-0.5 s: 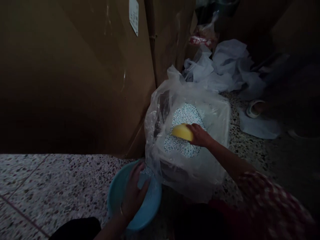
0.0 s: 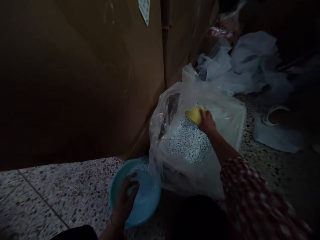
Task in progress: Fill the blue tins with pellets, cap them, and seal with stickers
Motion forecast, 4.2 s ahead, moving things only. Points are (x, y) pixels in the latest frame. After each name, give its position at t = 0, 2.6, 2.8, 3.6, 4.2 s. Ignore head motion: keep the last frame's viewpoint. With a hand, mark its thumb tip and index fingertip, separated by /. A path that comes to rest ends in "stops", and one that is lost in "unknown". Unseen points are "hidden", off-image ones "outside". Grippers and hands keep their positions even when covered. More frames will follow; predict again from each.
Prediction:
yellow scoop bowl: (194, 116) (190, 186) (213, 141) (192, 132) (198, 137)
right hand: (199, 124)/(199, 110) (185, 205)/(225, 188) (204, 154)/(230, 138) (193, 141)/(193, 135) (204, 146)/(202, 141)

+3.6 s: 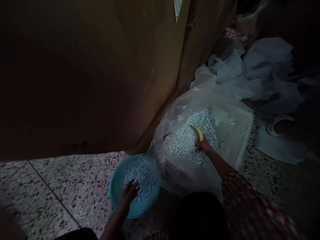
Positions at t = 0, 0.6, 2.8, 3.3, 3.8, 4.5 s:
yellow scoop bowl: (197, 134) (203, 139) (205, 132) (202, 137) (196, 144) (211, 156)
left hand: (135, 184)/(135, 180) (124, 185)/(125, 181) (124, 175)/(125, 172) unknown
right hand: (197, 142)/(197, 136) (207, 149)/(206, 144) (204, 142)/(217, 129) (205, 148)/(209, 136) (198, 147)/(198, 147) (219, 175)/(218, 157)

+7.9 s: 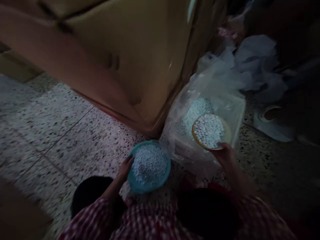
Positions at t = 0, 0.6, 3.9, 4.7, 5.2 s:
teal plastic basket: (149, 167) (149, 167) hidden hidden outside
yellow scoop bowl: (211, 132) (157, 168) hidden hidden hidden
right hand: (219, 143)/(217, 133) (164, 175)/(168, 163) unknown

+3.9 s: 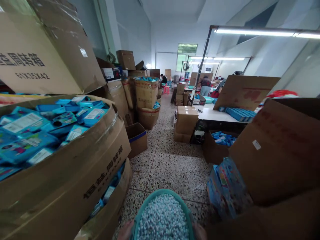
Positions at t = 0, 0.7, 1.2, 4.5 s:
teal plastic basket: hidden hidden (196, 136) (266, 136)

